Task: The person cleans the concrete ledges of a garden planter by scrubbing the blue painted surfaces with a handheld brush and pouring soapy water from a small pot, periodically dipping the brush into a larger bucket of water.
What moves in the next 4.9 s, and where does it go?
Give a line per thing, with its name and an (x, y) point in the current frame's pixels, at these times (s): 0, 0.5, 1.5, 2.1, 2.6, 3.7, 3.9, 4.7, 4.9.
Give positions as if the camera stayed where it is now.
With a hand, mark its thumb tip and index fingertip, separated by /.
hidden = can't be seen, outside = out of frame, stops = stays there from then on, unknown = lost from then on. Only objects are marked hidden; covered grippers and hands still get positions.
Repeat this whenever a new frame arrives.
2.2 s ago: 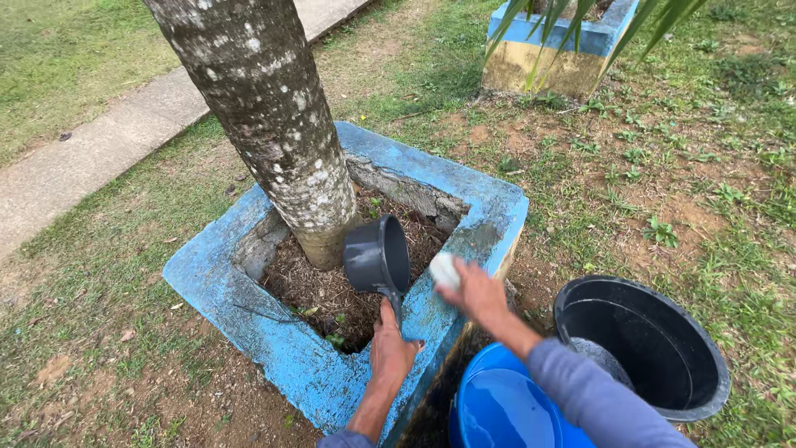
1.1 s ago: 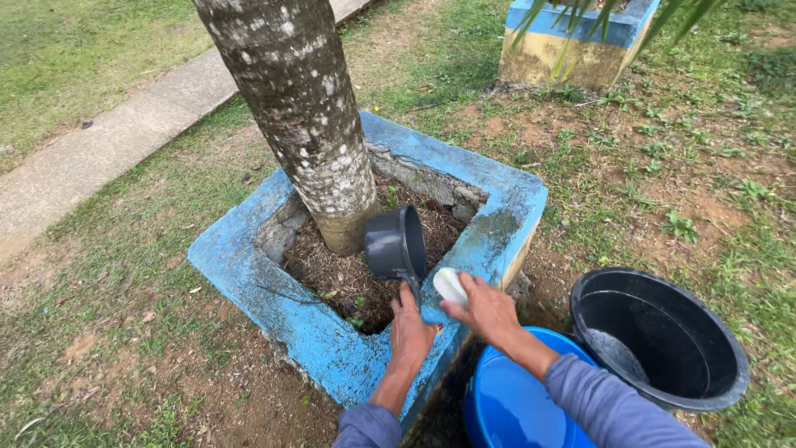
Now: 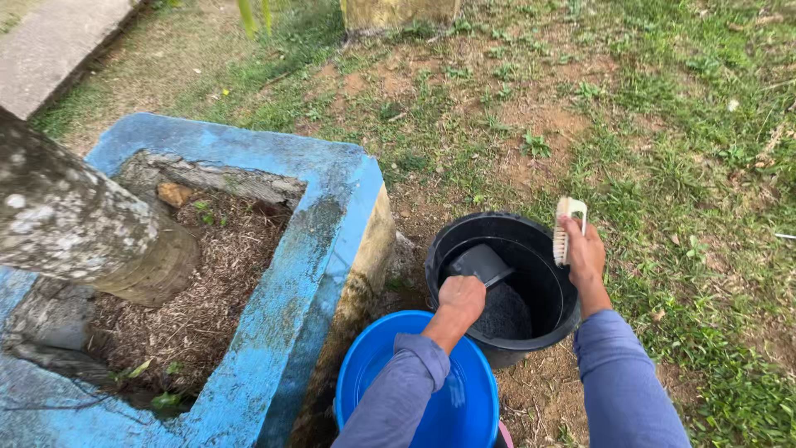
black plastic dipper: (479, 266) (486, 300) (428, 270) (183, 284) (151, 287) (192, 239) (203, 238) (196, 232) (195, 236)
white scrub brush: (568, 229) (576, 265) (514, 266) (307, 324) (229, 364) (316, 222) (316, 205) (294, 274) (327, 178)
left hand: (477, 296)/(474, 298) (477, 317)/(474, 316) (380, 328)/(383, 325) (176, 372)/(184, 334) (139, 381)/(150, 339) (201, 325)/(211, 299) (208, 325)/(217, 297) (206, 315)/(212, 292) (206, 315)/(214, 293)
right hand: (561, 223)/(567, 224) (568, 257)/(582, 253) (500, 261)/(522, 257) (316, 355)/(322, 307) (225, 381)/(229, 331) (309, 248)/(323, 213) (308, 230)/(327, 195) (298, 302)/(297, 259) (311, 195)/(337, 167)

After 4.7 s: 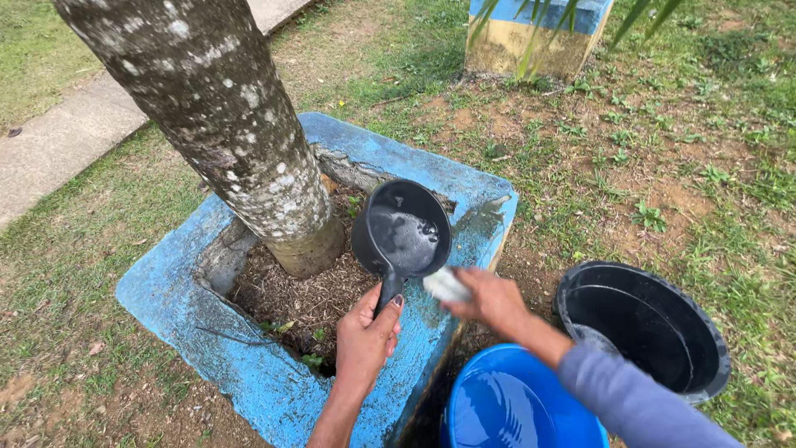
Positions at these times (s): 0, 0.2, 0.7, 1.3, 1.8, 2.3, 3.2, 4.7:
black plastic dipper: (403, 231) (402, 234) (403, 229) (420, 226) (431, 224) (423, 223) (421, 222) (399, 222)
white scrub brush: (446, 286) (482, 210) (460, 220) hidden hidden (485, 244) (459, 269) (401, 337)
left hand: (399, 303)/(398, 284) (399, 303)/(400, 286) (406, 304)/(396, 279) (419, 297)/(415, 274) (429, 300)/(418, 273) (421, 299)/(413, 275) (415, 303)/(404, 275) (380, 302)/(382, 273)
right hand: (446, 312)/(451, 274) (466, 221)/(492, 202) (450, 243)/(465, 217) (454, 253)/(469, 234) (463, 263)/(476, 242) (470, 260)/(496, 238) (447, 283)/(464, 254) (397, 358)/(405, 311)

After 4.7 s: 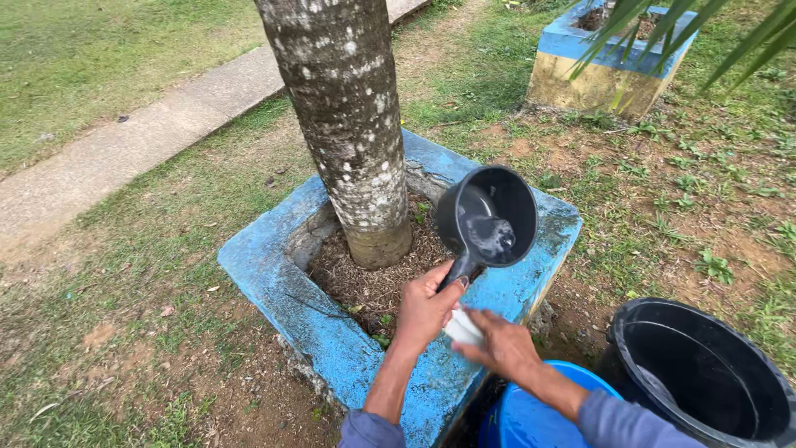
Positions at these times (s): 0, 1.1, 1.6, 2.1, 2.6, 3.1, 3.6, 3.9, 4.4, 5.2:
black plastic dipper: (488, 218) (505, 241) (496, 223) (495, 216) (507, 221) (495, 217) (505, 227) (497, 216) (510, 246) (489, 232)
white scrub brush: (464, 329) hidden (502, 297) (475, 341) (509, 276) (537, 221) (545, 247) (454, 340) (470, 321) (494, 292)
left hand: (463, 285)/(465, 262) (472, 295)/(473, 274) (464, 288)/(465, 265) (466, 281)/(466, 259) (476, 285)/(474, 263) (472, 287)/(469, 265) (477, 293)/(469, 271) (473, 283)/(466, 262) (470, 304)/(468, 278) (447, 288)/(447, 269)
right hand: (458, 347)/(469, 306) (540, 243)/(553, 238) (496, 316)/(512, 281) (477, 361)/(482, 319) (482, 289)/(497, 264) (526, 240)/(545, 224) (528, 260)/(548, 240) (450, 359)/(462, 315) (491, 298)/(519, 284) (487, 307)/(506, 281)

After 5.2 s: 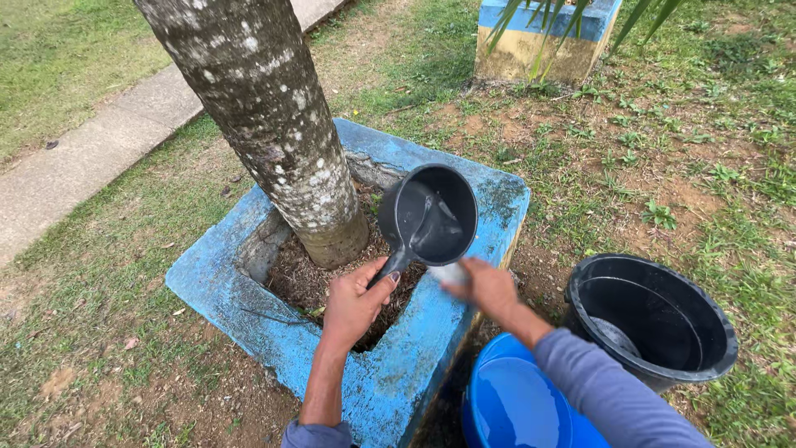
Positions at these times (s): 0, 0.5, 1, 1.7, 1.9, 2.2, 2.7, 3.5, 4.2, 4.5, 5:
black plastic dipper: (429, 217) (436, 209) (437, 218) (414, 201) (418, 205) (414, 201) (420, 228) (358, 307) (397, 216) (427, 219) (441, 233)
white scrub brush: (449, 274) (441, 282) (431, 327) (410, 317) (455, 252) (383, 357) (420, 324) (382, 353) (403, 336) (465, 257) (482, 266)
left hand: (393, 278)/(394, 259) (402, 275)/(401, 255) (407, 277)/(403, 259) (393, 266)/(388, 248) (393, 269)/(389, 252) (394, 267)/(392, 249) (384, 288)/(385, 269) (312, 395)/(313, 367) (378, 291)/(380, 279) (418, 296)/(412, 279) (436, 302)/(425, 285)
right hand: (444, 289)/(460, 261) (440, 305)/(448, 265) (433, 344)/(433, 302) (409, 335)/(415, 291) (438, 266)/(455, 240) (382, 384)/(388, 337) (411, 348)/(428, 306) (371, 367)/(392, 337) (401, 362)/(412, 319) (451, 272)/(477, 249) (461, 270)/(487, 254)

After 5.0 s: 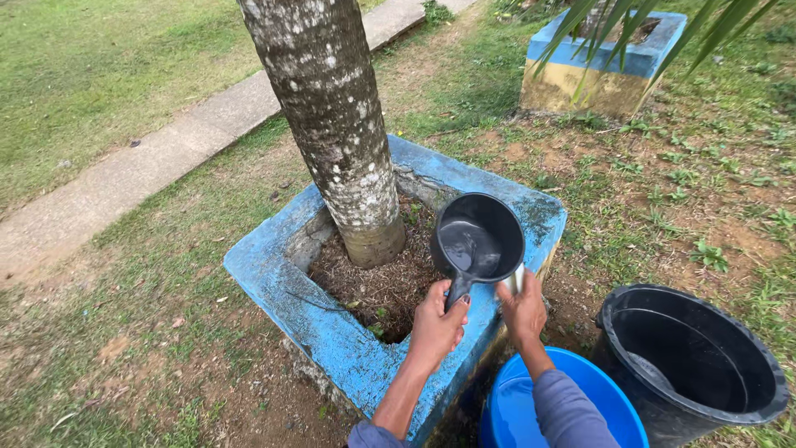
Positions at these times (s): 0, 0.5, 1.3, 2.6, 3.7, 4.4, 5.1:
black plastic dipper: (478, 240) (491, 250) (493, 266) (491, 258) (485, 249) (490, 258) (477, 268)
white scrub brush: (515, 279) (535, 283) (522, 309) (535, 293) (538, 285) (538, 298) (537, 264)
left hand: (469, 303)/(459, 289) (475, 310)/(467, 295) (463, 321)/(458, 296) (467, 311)/(458, 293) (470, 303)/(464, 292) (468, 313)/(461, 301) (452, 324)/(440, 309)
right hand: (495, 281)/(521, 268) (518, 281)/(533, 287) (516, 304)/(524, 303) (530, 286)/(536, 290) (534, 279)/(538, 280) (532, 293)/(538, 293) (526, 268)/(552, 256)

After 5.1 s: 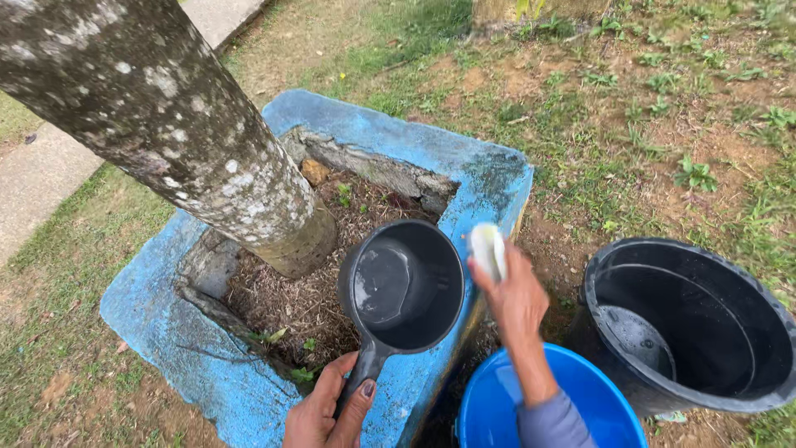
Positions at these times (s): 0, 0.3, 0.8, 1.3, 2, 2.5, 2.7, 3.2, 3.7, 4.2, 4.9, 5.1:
black plastic dipper: (403, 287) (381, 288) (356, 286) (336, 279) (331, 273) (331, 271) (340, 278) outside (537, 446) (482, 390) (335, 305) (332, 293)
white scrub brush: (489, 254) (517, 179) (486, 203) (390, 364) (370, 374) (364, 436) (454, 315) (555, 278) (550, 285) (525, 275) (365, 351) hidden
left hand: (370, 380)/(358, 352) (362, 376)/(351, 351) (342, 369)/(333, 345) (330, 356)/(319, 334) (328, 352)/(316, 329) (326, 350)/(316, 327) (332, 359)/(323, 336) outside outside outside/(406, 438) (295, 405)/(287, 367) (294, 396)/(293, 367)
right hand: (475, 263)/(507, 240) (497, 192)/(531, 173) (469, 221)/(498, 193) (391, 393)/(395, 336) (365, 404)/(375, 345) outside/(369, 401) (442, 342)/(463, 295) (550, 259)/(551, 274) (547, 264)/(544, 275) (524, 302)/(535, 273) (365, 366)/(372, 328) (411, 290)/(433, 256)

